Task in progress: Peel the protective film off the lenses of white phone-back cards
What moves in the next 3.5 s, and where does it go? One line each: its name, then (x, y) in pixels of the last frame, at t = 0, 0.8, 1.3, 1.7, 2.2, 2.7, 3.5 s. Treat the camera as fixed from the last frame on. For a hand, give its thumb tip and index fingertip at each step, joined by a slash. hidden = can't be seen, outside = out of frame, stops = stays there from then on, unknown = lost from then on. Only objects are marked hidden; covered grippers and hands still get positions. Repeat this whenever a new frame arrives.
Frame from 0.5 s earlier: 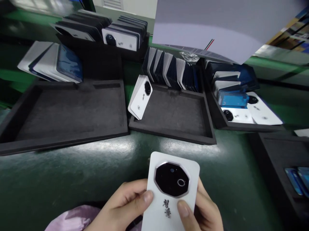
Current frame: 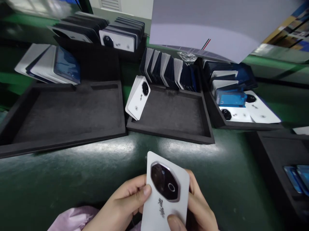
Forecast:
white phone-back card: (164, 204) (159, 195) (161, 199) (159, 201) (159, 202) stops
clear lens protective film: hidden (171, 190) (171, 174) (181, 185) (168, 178) (174, 184) (167, 175)
left hand: (157, 182)/(167, 187) (156, 179)/(165, 177) (160, 183)/(170, 185) (159, 182)/(169, 187) (159, 183)/(167, 192) (157, 183)/(165, 188) (158, 184)/(167, 192)
right hand: (169, 218)/(156, 191) (180, 187)/(182, 176) (178, 175)/(181, 177) (181, 177)/(184, 179) (180, 172)/(181, 175) (180, 172)/(180, 173) (177, 171)/(176, 172)

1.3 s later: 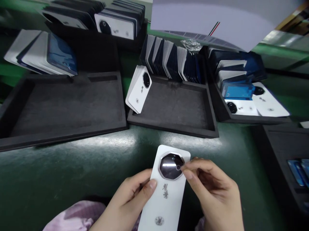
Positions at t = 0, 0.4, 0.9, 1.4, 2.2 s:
clear lens protective film: (174, 168) (185, 179) (171, 172) (177, 178) (170, 169)
left hand: (163, 177)/(173, 178) (162, 176)/(172, 181) (161, 177)/(170, 185) (160, 177)/(168, 182) (161, 178)/(170, 186)
right hand: (182, 169)/(185, 171) (185, 171)/(188, 173) (183, 166)/(185, 169) (184, 166)/(184, 167) (180, 165)/(180, 166)

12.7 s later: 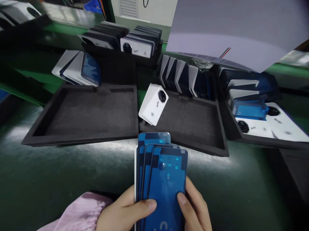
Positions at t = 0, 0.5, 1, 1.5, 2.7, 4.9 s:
stack of blue-lined phone backs: (157, 185) (152, 187) (148, 177) (153, 181) (149, 181) hidden
blue-lined white phone back: (167, 191) (162, 190) (189, 169) (263, 191) (188, 172) hidden
blue-lined white phone back: hidden hidden (153, 181) (161, 186) (193, 173) hidden
left hand: (157, 198)/(163, 184) (150, 196)/(156, 182) (148, 189)/(154, 178) (151, 198)/(159, 185) (148, 190)/(156, 178) unknown

